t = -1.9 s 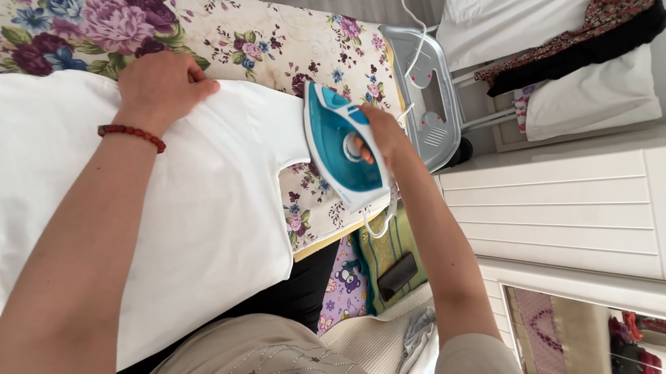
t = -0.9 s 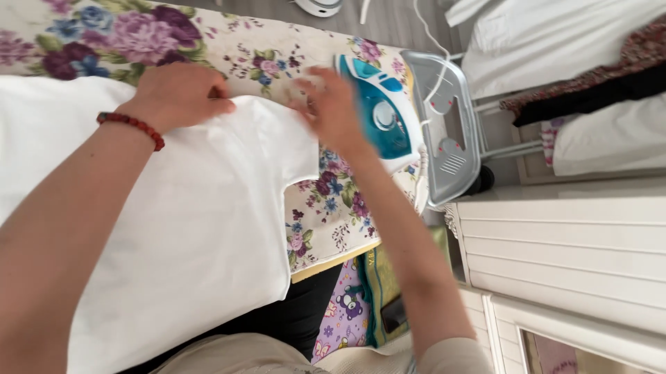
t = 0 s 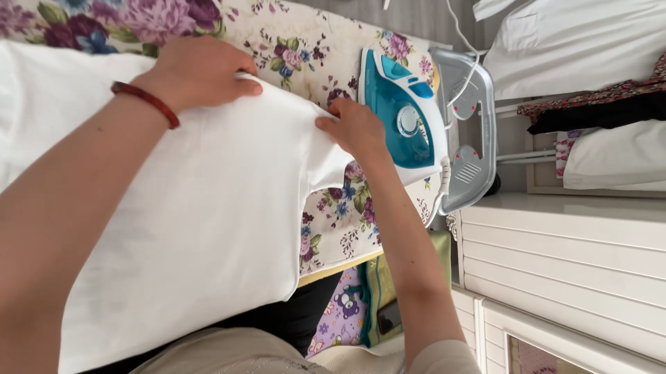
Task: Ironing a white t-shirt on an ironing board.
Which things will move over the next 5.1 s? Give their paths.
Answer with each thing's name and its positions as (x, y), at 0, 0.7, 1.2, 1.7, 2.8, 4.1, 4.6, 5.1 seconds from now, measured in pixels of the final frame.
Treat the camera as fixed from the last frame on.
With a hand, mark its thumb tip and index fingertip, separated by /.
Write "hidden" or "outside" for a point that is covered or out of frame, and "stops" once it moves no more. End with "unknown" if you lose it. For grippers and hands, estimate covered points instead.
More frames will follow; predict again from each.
teal and white steam iron: (402, 117) (402, 117) (392, 133) (300, 167) (202, 140) (54, 153) outside outside
white t-shirt with palm tree print: (172, 203) (160, 208) (160, 208) (160, 208) (160, 208) (155, 228) (161, 229) (165, 226)
left hand: (256, 95)/(247, 83) (262, 129)/(262, 92) (259, 135)/(257, 98) (163, 99)/(122, 71) (32, 87)/outside outside outside outside
right hand: (317, 126)/(330, 119) (267, 145)/(277, 104) (410, 91)/(413, 114) (314, 122)/(322, 124) (221, 81)/(210, 93) (70, 145)/(69, 84) outside/(4, 81) outside

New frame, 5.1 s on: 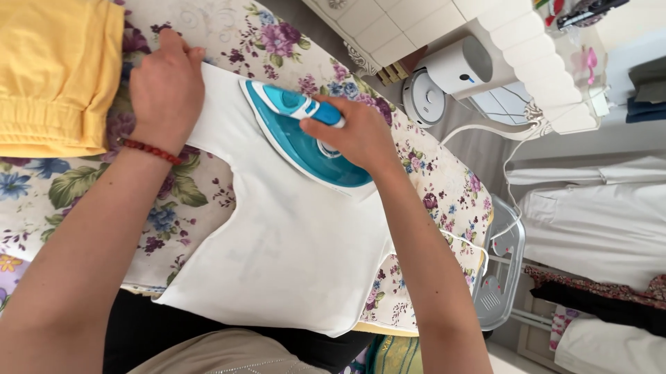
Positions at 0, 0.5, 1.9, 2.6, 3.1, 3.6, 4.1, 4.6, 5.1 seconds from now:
teal and white steam iron: (310, 135) (271, 105) (245, 132) (239, 138) (229, 148) (250, 134) (330, 181) (409, 246) (477, 220)
left hand: (201, 51)/(179, 54) (204, 104)/(189, 115) (203, 171)/(187, 166) (241, 200)/(218, 208) (273, 241)/(248, 248) (257, 222)/(239, 241) (244, 223)/(229, 240) (236, 221)/(220, 240) (223, 217)/(198, 240)
right hand: (301, 125)/(314, 101) (263, 98)/(271, 73) (228, 127)/(228, 89) (225, 140)/(221, 99) (213, 152)/(210, 108) (235, 132)/(235, 91) (313, 173)/(313, 138) (399, 235)/(395, 203) (485, 194)/(483, 202)

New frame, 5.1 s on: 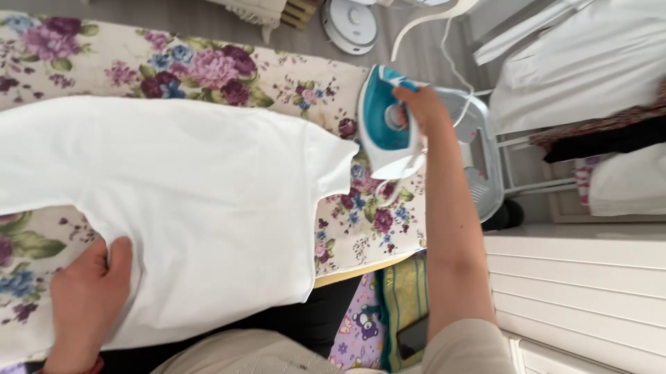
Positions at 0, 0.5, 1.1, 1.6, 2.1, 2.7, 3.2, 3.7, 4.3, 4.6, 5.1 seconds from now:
teal and white steam iron: (391, 121) (414, 149) (290, 184) (270, 202) (373, 134) (408, 123) stops
white t-shirt with palm tree print: (203, 213) (200, 215) (202, 214) (203, 217) (199, 219) (195, 230) (208, 161) (205, 154) (202, 150) (188, 153) (208, 149)
left hand: (120, 241)/(111, 273) (95, 160)/(80, 153) (102, 104)/(73, 104) (112, 102)/(80, 105) (102, 105)/(77, 116) (80, 156)/(78, 156) outside unknown
right hand: (396, 90)/(399, 100) (419, 131)/(419, 132) (302, 166)/(303, 157) (283, 174)/(270, 176) (382, 115)/(388, 122) (296, 153)/(300, 120) (490, 114)/(475, 95) unknown

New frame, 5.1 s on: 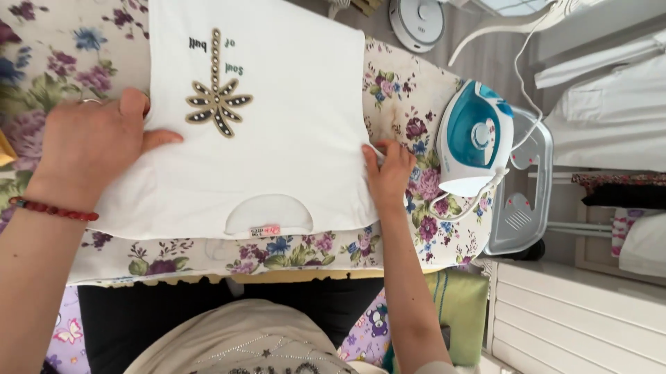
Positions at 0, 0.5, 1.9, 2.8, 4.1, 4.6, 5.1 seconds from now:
teal and white steam iron: (476, 137) (476, 137) (476, 137) (404, 206) (406, 195) (420, 223) (344, 171)
left hand: (174, 135)/(126, 115) (258, 157)/(253, 147) (384, 189)/(387, 159) (341, 239)/(348, 228) (346, 246)/(342, 243) (310, 243)/(307, 230) (305, 250)/(305, 234)
right hand: (364, 148)/(379, 146) (345, 172)/(365, 143) (505, 170)/(511, 159) (411, 206)/(418, 187) (439, 169)/(416, 164) (429, 206)/(420, 190) (348, 136)/(330, 138)

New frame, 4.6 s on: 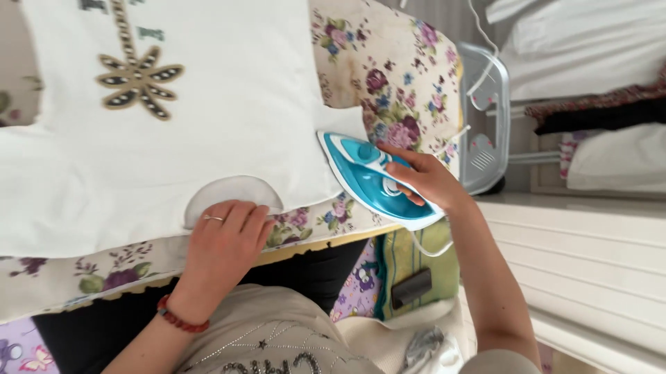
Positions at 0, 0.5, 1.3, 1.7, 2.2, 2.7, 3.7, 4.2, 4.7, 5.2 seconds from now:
teal and white steam iron: (380, 182) (289, 141) (269, 170) (182, 164) (164, 188) (177, 195) (170, 208) (120, 209) (36, 219) (25, 259)
white t-shirt with palm tree print: (182, 109) (182, 109) (182, 109) (182, 109) (182, 109) (182, 109) (172, 108) (168, 110) (147, 117) (147, 123)
left hand: (270, 223)/(264, 211) (267, 231)/(263, 215) (173, 260)/(152, 236) (180, 265)/(174, 247) (165, 286)/(169, 258) (94, 297)/(101, 271) outside outside outside outside
right hand: (388, 163)/(377, 148) (285, 100)/(269, 106) (258, 138)/(250, 140) (153, 137)/(161, 139) (142, 176)/(141, 171) (161, 182)/(161, 180) (148, 189)/(153, 186) (70, 157)/(85, 163) outside outside

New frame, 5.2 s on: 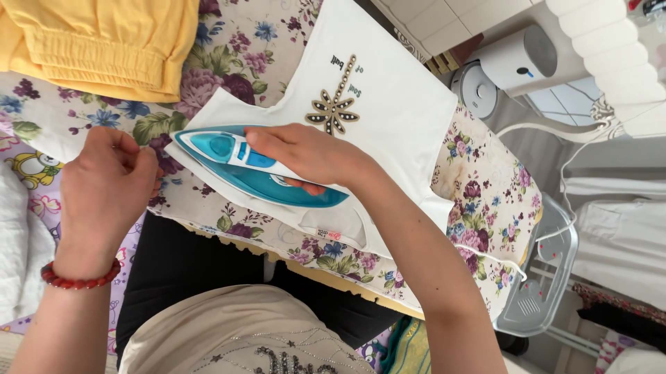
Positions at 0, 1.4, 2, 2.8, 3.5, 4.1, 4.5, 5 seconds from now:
teal and white steam iron: (260, 166) (478, 193) (508, 210) (513, 219) stops
white t-shirt with palm tree print: (354, 130) (354, 130) (354, 130) (330, 179) (325, 169) (327, 163) (331, 165) (334, 164)
left hand: (147, 151)/(132, 154) (285, 190)/(279, 170) (312, 197)/(299, 149) (197, 236)/(201, 231) (263, 235)/(272, 197) (226, 240)/(225, 220) (329, 52)/(308, 46) (352, 69)/(347, 37)
right hand: (250, 134)/(244, 136) (509, 184)/(503, 185) (541, 198)/(552, 201) (375, 298)/(372, 289) (322, 275)/(340, 256) (551, 235)/(556, 230) (445, 146)/(454, 155) (441, 138)/(467, 127)

